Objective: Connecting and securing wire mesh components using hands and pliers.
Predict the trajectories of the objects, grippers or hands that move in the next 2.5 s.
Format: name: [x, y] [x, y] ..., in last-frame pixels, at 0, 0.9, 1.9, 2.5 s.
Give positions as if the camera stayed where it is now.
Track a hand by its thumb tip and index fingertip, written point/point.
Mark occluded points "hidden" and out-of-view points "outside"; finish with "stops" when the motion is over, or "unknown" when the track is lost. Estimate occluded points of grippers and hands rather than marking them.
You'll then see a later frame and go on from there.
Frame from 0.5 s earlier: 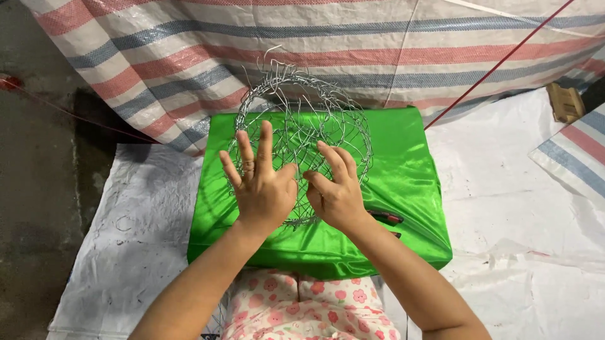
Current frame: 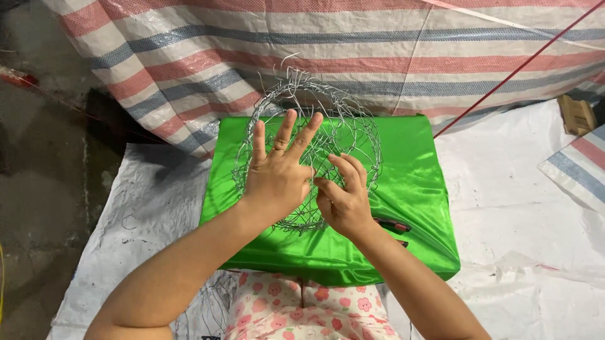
left hand: [304, 173]/[310, 173] [310, 154]/[309, 154] [316, 165]/[318, 163] [310, 178]/[306, 168]

